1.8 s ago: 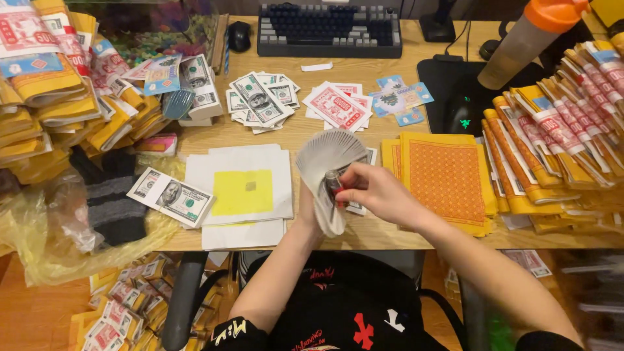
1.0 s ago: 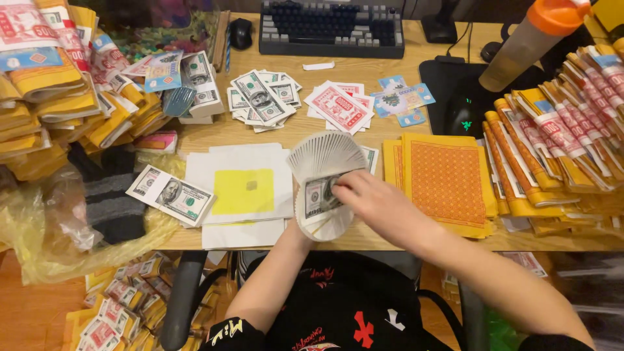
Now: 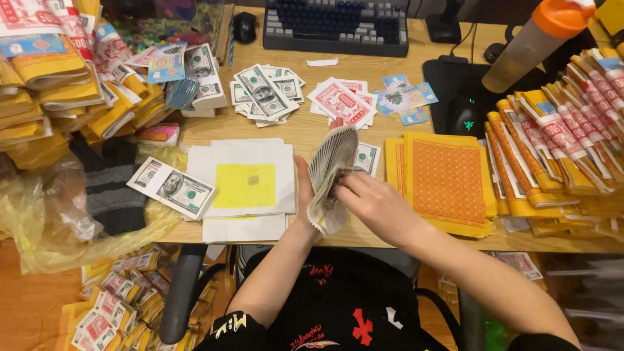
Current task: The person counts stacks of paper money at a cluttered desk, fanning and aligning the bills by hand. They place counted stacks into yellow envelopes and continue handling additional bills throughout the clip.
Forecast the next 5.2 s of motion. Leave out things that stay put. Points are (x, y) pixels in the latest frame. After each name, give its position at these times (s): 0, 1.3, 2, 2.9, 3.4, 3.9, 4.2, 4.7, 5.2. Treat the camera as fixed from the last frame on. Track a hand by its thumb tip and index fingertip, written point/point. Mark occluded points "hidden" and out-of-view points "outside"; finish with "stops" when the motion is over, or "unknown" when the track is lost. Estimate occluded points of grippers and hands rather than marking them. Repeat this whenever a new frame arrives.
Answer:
fanned stack of dollar bills: (330, 177) (323, 170) (324, 166) (331, 160) (322, 172) (327, 176) (328, 174) (323, 174) (316, 174)
left hand: (292, 154)/(341, 127) (326, 144)/(334, 151) (286, 139)/(335, 125) (288, 140)/(342, 130) (287, 145)/(332, 127) (295, 152)/(329, 126) (297, 136)/(353, 149) (297, 140)/(347, 146) (292, 145)/(336, 141)
right hand: (340, 193)/(339, 193) (330, 191)/(333, 188) (332, 183)/(331, 182) (332, 185)/(337, 173) (334, 181)/(336, 179) (338, 185)/(341, 184) (335, 196)/(338, 185) (324, 189)/(333, 180) (323, 185)/(327, 177)

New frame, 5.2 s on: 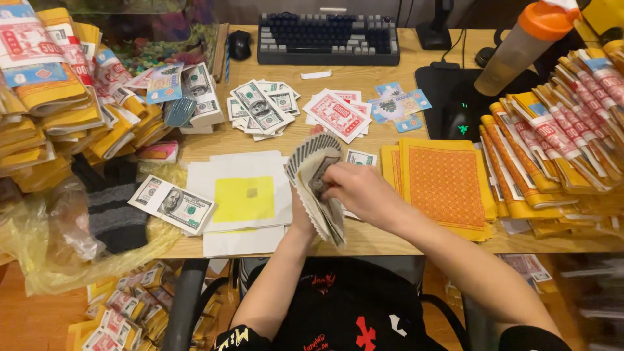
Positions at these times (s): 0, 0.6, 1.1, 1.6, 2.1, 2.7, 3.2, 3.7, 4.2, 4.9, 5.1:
fanned stack of dollar bills: (316, 183) (315, 188) (320, 187) (321, 191) (327, 178) (347, 161) (338, 178) (340, 195) stops
red lighter: (324, 192) (320, 192) (324, 195) (328, 199) (327, 196) (340, 171) (404, 159) (424, 170) (439, 179) stops
left hand: (291, 155)/(334, 150) (286, 164)/(315, 137) (296, 150)/(315, 130) (306, 152)/(322, 143) (318, 159)/(323, 167) (338, 194)/(332, 171) (325, 190)/(318, 173) (319, 192)/(323, 173) (330, 199)/(333, 195) (348, 205)/(342, 186) (352, 208)/(342, 182)
right hand: (323, 194)/(327, 186) (329, 190)/(330, 186) (328, 204)/(328, 203) (327, 203)/(330, 186) (325, 202)/(329, 183) (336, 180)/(347, 169) (394, 168)/(399, 152) (437, 168)/(444, 161) (376, 185)/(373, 175) (380, 181)/(368, 173) (379, 186)/(371, 178)

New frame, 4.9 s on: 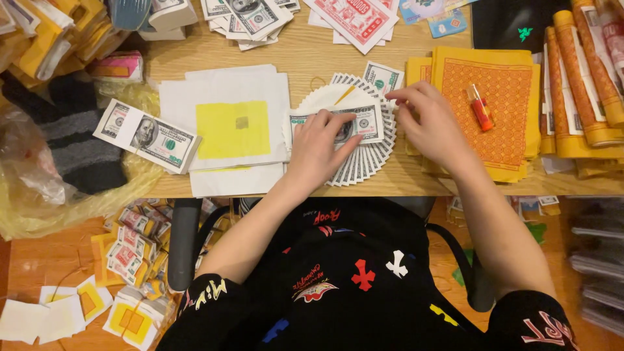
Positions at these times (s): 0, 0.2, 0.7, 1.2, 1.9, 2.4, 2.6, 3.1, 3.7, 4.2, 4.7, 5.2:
left hand: (359, 143)/(352, 118) (364, 146)/(353, 112) (351, 135)/(351, 103) (350, 137)/(352, 101) (349, 137)/(351, 102) (348, 136)/(363, 110) (348, 136)/(362, 110) (348, 137)/(359, 110) (349, 137)/(359, 110) (348, 137)/(362, 108) (348, 136)/(361, 110) (349, 136)/(362, 113)
right hand: (401, 110)/(387, 99) (400, 117)/(389, 107) (379, 116)/(379, 105) (386, 107)/(385, 100) (379, 109)/(378, 106) (391, 112)/(384, 104) (382, 117)/(378, 107) (380, 118)/(380, 111) (377, 117)/(380, 115) (374, 126)/(374, 121) (380, 115)/(379, 110) (376, 117)/(377, 113)

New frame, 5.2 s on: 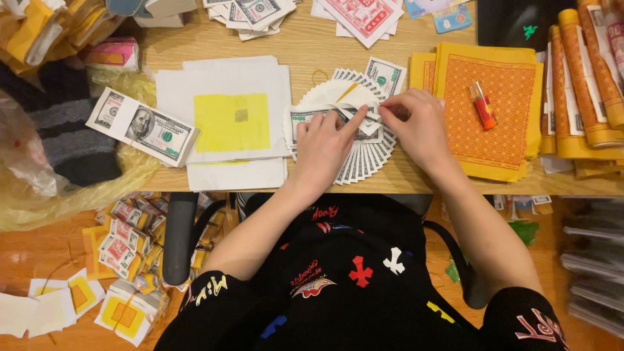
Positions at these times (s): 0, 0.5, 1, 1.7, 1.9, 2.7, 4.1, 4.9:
small bunch of dollar bills: hidden hidden hidden hidden hidden hidden (384, 107) outside
left hand: (352, 131)/(367, 107) (352, 130)/(365, 108) (351, 130)/(364, 107) (352, 129)/(365, 106) (352, 130)/(365, 105) (352, 132)/(364, 105) (378, 136)/(393, 109) outside
right hand: (380, 111)/(381, 107) (383, 115)/(382, 110) (376, 107)/(378, 101) (382, 100)/(379, 92) (381, 103)/(379, 93) (375, 107)/(376, 101) (407, 104)/(408, 38) (443, 94)/(470, 41)

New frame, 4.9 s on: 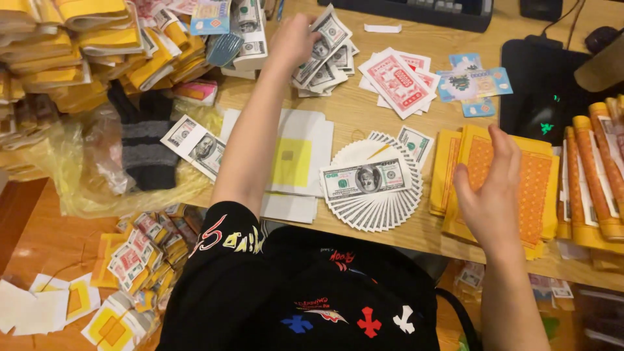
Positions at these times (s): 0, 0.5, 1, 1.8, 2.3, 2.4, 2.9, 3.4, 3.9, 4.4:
small bunch of dollar bills: (323, 46) (310, 63) stops
small bunch of dollar bills: hidden hidden hidden hidden hidden hidden (376, 171) (375, 170) (377, 176) (383, 200)
left hand: (320, 36)/(314, 26) (370, 141)/(364, 127) (374, 168)/(363, 151) (358, 192)/(365, 187) (355, 193)/(363, 188) (356, 193)/(363, 187) (356, 191)/(376, 165) (356, 190)/(378, 161) (360, 184)/(365, 141) (388, 162)/(398, 157)
right hand: (465, 166)/(491, 129) (367, 206)/(364, 197) (362, 213)/(359, 196) (410, 163)/(403, 150) (411, 164)/(395, 148) (407, 162)/(394, 148) (400, 152)/(391, 150) (389, 153)/(387, 143) (392, 171)/(395, 127) (406, 183)/(406, 131)

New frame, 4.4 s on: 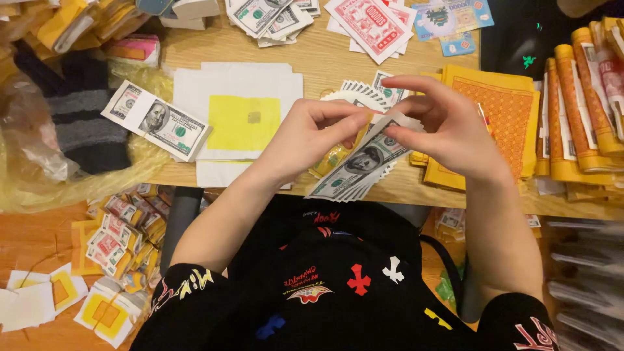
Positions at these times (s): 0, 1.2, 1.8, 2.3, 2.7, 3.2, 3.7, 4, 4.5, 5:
fanned stack of dollar bills: (356, 122) (356, 122) (356, 122) (356, 122) (356, 122) (350, 132) (346, 134) (343, 133) (341, 131) (345, 135)
small bunch of dollar bills: (365, 162) (367, 143) (351, 124) outside (286, 3) (274, 13) stops
gold banknote: (333, 158) (333, 158) (333, 158) (333, 158) (333, 158) (351, 132) (347, 134) (344, 134) (345, 129) hidden
left hand: (367, 120)/(378, 112) (374, 166)/(397, 128) (354, 115)/(363, 105) outside unknown
right hand: (388, 141)/(385, 81) (402, 110)/(410, 64) (395, 109)/(400, 60) (404, 119)/(408, 81) (410, 113)/(413, 80) (380, 109)/(377, 97) (377, 103)/(348, 91) (370, 97)/(343, 93) (361, 115)/(360, 116) (352, 97)/(334, 90)

